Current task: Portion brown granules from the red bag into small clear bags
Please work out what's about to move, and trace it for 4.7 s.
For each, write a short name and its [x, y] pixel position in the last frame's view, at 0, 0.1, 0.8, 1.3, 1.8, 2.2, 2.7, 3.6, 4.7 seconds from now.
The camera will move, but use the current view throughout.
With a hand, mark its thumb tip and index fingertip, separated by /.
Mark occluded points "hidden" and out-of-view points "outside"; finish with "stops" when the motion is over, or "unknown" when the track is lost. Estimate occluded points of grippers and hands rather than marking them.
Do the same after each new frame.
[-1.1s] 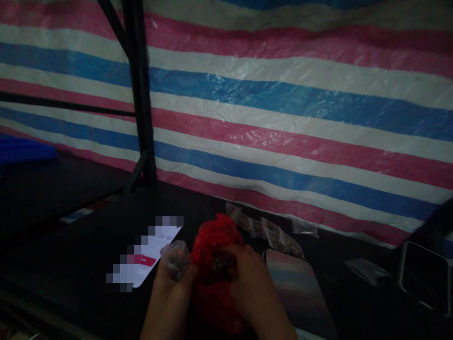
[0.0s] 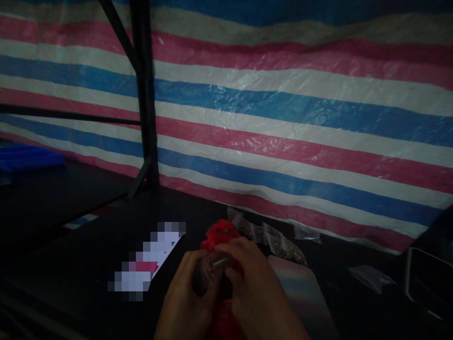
small clear zip bag: [203, 273] [203, 273] [196, 275] [196, 282] [175, 273] [179, 269] [189, 274] [196, 279] [174, 270]
small clear scoop cup: [220, 262] [217, 264] [232, 271] [245, 278] [241, 280] [229, 276] [224, 265] [216, 259] [227, 268]
left hand: [220, 265]/[215, 261] [221, 265]/[217, 262] [210, 278]/[204, 270] [215, 278]/[207, 273] [201, 262]/[200, 262] [205, 265]/[199, 259] [215, 263]/[204, 264] [217, 267]/[212, 269] [202, 272]/[195, 267]
right hand: [233, 274]/[208, 254] [231, 274]/[202, 257] [247, 282]/[227, 265] [261, 290]/[237, 272] [256, 294]/[232, 275] [243, 291]/[225, 268] [233, 280]/[219, 259] [230, 266]/[205, 247] [236, 279]/[221, 262]

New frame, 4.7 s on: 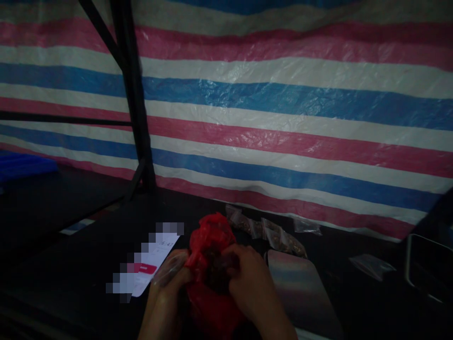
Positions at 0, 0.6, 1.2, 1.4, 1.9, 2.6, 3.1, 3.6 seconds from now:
small clear zip bag: [171, 270] [171, 272] [185, 275] [191, 278] [191, 275] [194, 273] [175, 271] [173, 270]
small clear scoop cup: [226, 264] [221, 277] [218, 255] [204, 261] [208, 261] [213, 259] [224, 263] [243, 241]
left hand: [200, 270]/[193, 266] [198, 264]/[191, 262] [208, 264]/[201, 265] [213, 266]/[208, 263] [211, 271]/[206, 263] [212, 262]/[206, 263] [196, 260]/[189, 256] [193, 259]/[184, 256]
right hand: [236, 275]/[221, 259] [226, 284]/[207, 269] [229, 265]/[215, 248] [219, 269]/[205, 250] [221, 274]/[205, 255] [224, 270]/[211, 250] [235, 270]/[219, 257] [250, 250]/[234, 230]

